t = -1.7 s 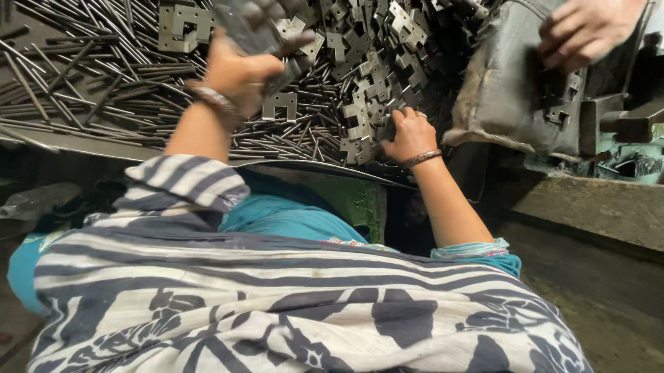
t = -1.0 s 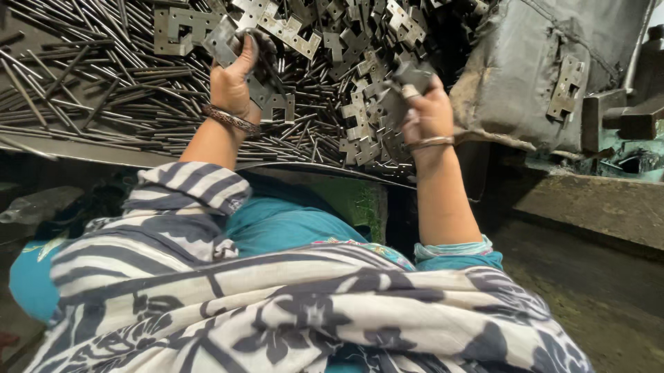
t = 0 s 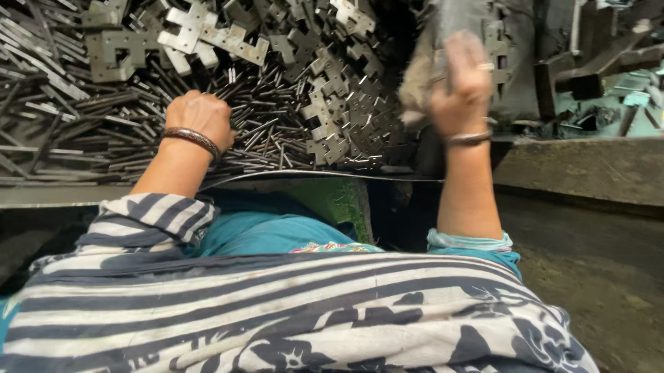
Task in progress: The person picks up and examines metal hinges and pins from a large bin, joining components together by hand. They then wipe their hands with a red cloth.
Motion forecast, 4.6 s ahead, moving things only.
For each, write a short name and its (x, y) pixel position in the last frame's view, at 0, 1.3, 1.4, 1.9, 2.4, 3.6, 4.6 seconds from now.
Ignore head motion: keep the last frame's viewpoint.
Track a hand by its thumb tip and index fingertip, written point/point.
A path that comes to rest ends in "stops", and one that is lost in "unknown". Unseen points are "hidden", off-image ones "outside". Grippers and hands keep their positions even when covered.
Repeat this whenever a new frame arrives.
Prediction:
notched steel hinge leaf: hidden (207, 114) (233, 126) (330, 107) (495, 35) hidden hidden
notched steel hinge leaf: hidden (329, 87) (287, 106) (333, 109) (497, 38) hidden hidden
notched steel hinge leaf: hidden hidden hidden hidden hidden (324, 118) (335, 96)
left hand: (235, 135)/(218, 121) (201, 90)/(212, 81) (219, 102)/(238, 96) (194, 41)/(144, 28) (255, 117)/(258, 102) (218, 154)/(221, 145) (187, 103)/(194, 96)
right hand: (450, 75)/(448, 47) (332, 111)/(339, 74) (298, 120)/(292, 95) (350, 127)/(338, 99) (501, 57)/(521, 16) (342, 113)/(338, 94) (362, 74)/(339, 65)

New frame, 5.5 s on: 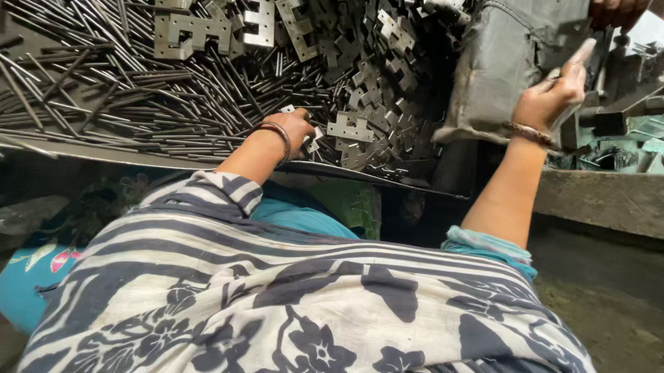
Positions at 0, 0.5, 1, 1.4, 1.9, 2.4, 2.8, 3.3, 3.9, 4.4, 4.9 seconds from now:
notched steel hinge leaf: (552, 78) (520, 90) hidden hidden hidden hidden hidden hidden hidden hidden hidden
notched steel hinge leaf: (554, 80) (522, 94) hidden hidden hidden hidden hidden hidden hidden hidden hidden
notched steel hinge leaf: (192, 35) (192, 35) (192, 35) (222, 45) (277, 116) hidden hidden hidden (255, 102) (247, 109) (247, 109)
notched steel hinge leaf: hidden hidden hidden hidden hidden hidden hidden hidden hidden (201, 75) (127, 9)
notched steel hinge leaf: hidden (369, 127) (370, 133) (357, 136) (326, 137) hidden hidden hidden (329, 99) (324, 120) (334, 124)
left hand: (296, 151)/(313, 137) (184, 39)/(142, 18) (201, 29)/outside (229, 73)/(200, 30) (277, 133)/(277, 129) (225, 137)/(219, 128) (253, 131)/(251, 116) (236, 89)/(227, 70) (235, 117)/(217, 86) (209, 102)/(209, 79) (133, 34)/outside
right hand: (555, 84)/(592, 46) (385, 136)/(370, 105) (385, 142)/(368, 114) (368, 142)/(355, 118) (341, 139)/(325, 116) (258, 68)/(217, 39) (262, 71)/(245, 42) (337, 121)/(333, 109) (343, 108)/(343, 86) (332, 127)/(326, 112) (348, 135)/(343, 120)

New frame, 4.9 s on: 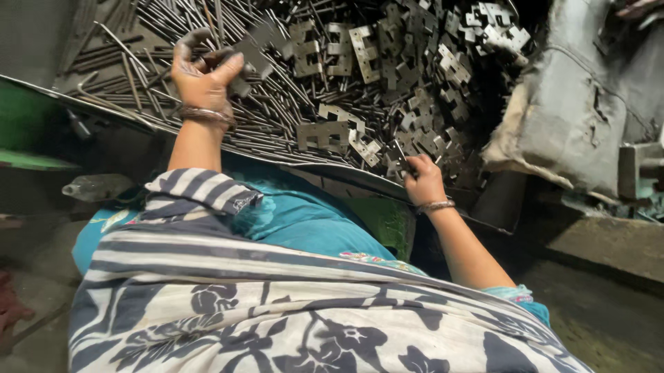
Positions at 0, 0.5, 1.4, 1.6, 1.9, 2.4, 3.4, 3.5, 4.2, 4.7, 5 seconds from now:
notched steel hinge leaf: (323, 138) (323, 138) (323, 138) (323, 138) (323, 138) (332, 136) (180, 97) (182, 94) (372, 124) (627, 118) (619, 131)
notched steel hinge leaf: (259, 52) (306, 101) (347, 147) (394, 111) (471, 114) (587, 117) stops
notched steel hinge leaf: (405, 164) (400, 158) (351, 151) (398, 116) (473, 117) (589, 119) stops
notched steel hinge leaf: hidden hidden hidden hidden hidden hidden (285, 91) (282, 92) (380, 124) (629, 120) (621, 133)
notched steel hinge leaf: hidden hidden hidden hidden hidden hidden hidden hidden hidden (334, 140) (317, 142)
left hand: (247, 65)/(227, 33) (294, 102)/(298, 102) (336, 109)/(365, 110) (370, 132)/(370, 116) (310, 152)/(294, 122) (315, 142)/(316, 130) (141, 50)/(175, 54) (153, 47)/(175, 42) (351, 107)/(371, 123) (321, 151)/(292, 130) (323, 162)/(310, 142)
right hand: (408, 172)/(406, 157) (408, 169)/(409, 154) (365, 166)/(363, 132) (413, 140)/(414, 113) (635, 117)/outside (420, 157)/(420, 123) (302, 99)/(291, 81) (300, 99)/(297, 92) (379, 152)/(382, 112) (624, 129)/(647, 103) (419, 146)/(422, 110)

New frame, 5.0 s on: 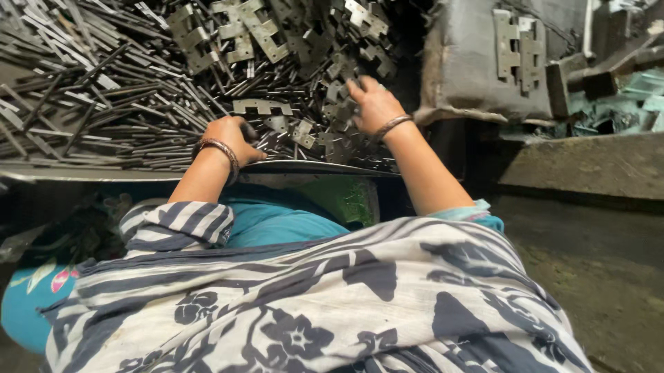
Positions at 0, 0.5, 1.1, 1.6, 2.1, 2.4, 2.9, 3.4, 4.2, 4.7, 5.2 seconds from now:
notched steel hinge leaf: (252, 137) (207, 118) (219, 139) (122, 100) (273, 128) (330, 88) (514, 28) (501, 58) hidden hidden hidden
notched steel hinge leaf: hidden (374, 92) (287, 96) (282, 112) (277, 133) (332, 92) (516, 30) (504, 60) hidden hidden hidden
notched steel hinge leaf: hidden hidden hidden hidden hidden hidden hidden hidden (257, 128) (269, 106) (535, 25)
notched steel hinge leaf: hidden hidden hidden hidden hidden hidden hidden (295, 132) (340, 130) (280, 112) (537, 27)
notched steel hinge leaf: hidden hidden hidden hidden hidden hidden hidden (197, 47) (197, 47) (197, 47) (191, 28)
left hand: (264, 156)/(246, 138) (185, 97)/(189, 97) (227, 154)/(198, 126) (98, 89)/(102, 92) (243, 91)/(284, 109) (268, 97)/(252, 91) (241, 98)/(217, 76) (239, 143)/(243, 139) (239, 120)/(248, 115) (260, 93)/(284, 90) (225, 73)/(213, 53)
right hand: (356, 116)/(348, 79) (376, 75)/(377, 56) (318, 103)/(290, 83) (334, 104)/(324, 98) (287, 162)/(277, 124) (345, 115)/(338, 89) (507, 69)/(520, 23) (311, 140)/(311, 119) (360, 133)/(358, 113) (300, 122)/(299, 77) (526, 66)/(549, 19)

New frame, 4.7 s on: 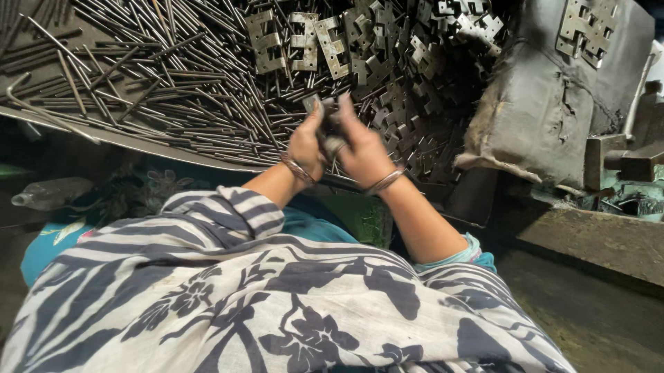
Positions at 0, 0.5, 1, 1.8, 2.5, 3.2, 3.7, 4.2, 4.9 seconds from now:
notched steel hinge leaf: (322, 114) (593, 89) (559, 116) stops
notched steel hinge leaf: (331, 122) (595, 91) (561, 119) stops
notched steel hinge leaf: (267, 41) (262, 28) (303, 96) (280, 77) (316, 113) (382, 129) (559, 96) (573, 133) (573, 133)
notched steel hinge leaf: hidden hidden hidden (392, 125) (392, 119) (385, 133) (561, 99) (575, 135) (575, 135)
notched steel hinge leaf: (304, 41) (304, 41) (304, 41) (304, 41) (304, 41) (304, 41) (291, 51) (265, 36) (314, 122)
left hand: (316, 100)/(336, 102) (279, 74)/(272, 54) (314, 97)/(305, 86) (282, 103)/(267, 91) (334, 125)/(330, 97) (316, 81)/(310, 57) (301, 90)/(308, 81) (255, 65)/(245, 41) (301, 121)/(300, 120)
right hand: (345, 135)/(356, 93) (572, 124)/(605, 86) (381, 84)/(387, 48) (417, 129)/(414, 119) (394, 128)/(400, 110) (393, 152)/(393, 128) (545, 123)/(569, 98) (469, 110)/(465, 92) (379, 126)/(362, 113)

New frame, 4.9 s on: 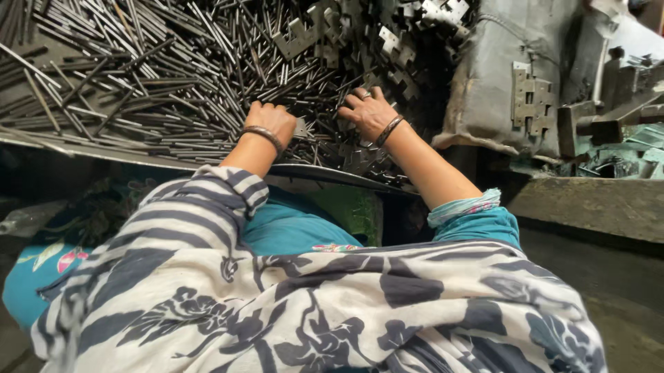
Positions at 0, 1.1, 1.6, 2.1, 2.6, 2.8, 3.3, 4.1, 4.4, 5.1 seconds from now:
notched steel hinge leaf: (296, 126) (333, 130) (491, 71) (446, 103) (490, 85) (524, 66) (514, 94) hidden hidden hidden
notched steel hinge leaf: (348, 119) (334, 134) (487, 75) (445, 107) (488, 89) (524, 70) (515, 96) hidden hidden hidden
notched steel hinge leaf: hidden hidden hidden hidden hidden hidden hidden (292, 92) (233, 117) (306, 143)
notched steel hinge leaf: hidden hidden hidden hidden hidden hidden hidden (380, 68) (363, 88) (312, 143)
left hand: (283, 127)/(282, 126) (310, 108)/(343, 116) (336, 137)/(333, 111) (323, 79)/(310, 42) (323, 83)/(311, 33) (320, 83)/(304, 37) (291, 116)/(287, 112) (293, 61)/(308, 77) (232, 84)/(246, 86) (313, 150)/(310, 140)
right hand: (360, 123)/(342, 113) (357, 170)/(329, 153) (490, 97)/(509, 67) (466, 132)/(473, 97) (502, 113)/(525, 74) (520, 99)/(536, 60) (373, 99)/(370, 67) (369, 74)/(394, 38) (335, 75)/(328, 41) (332, 163)/(324, 133)

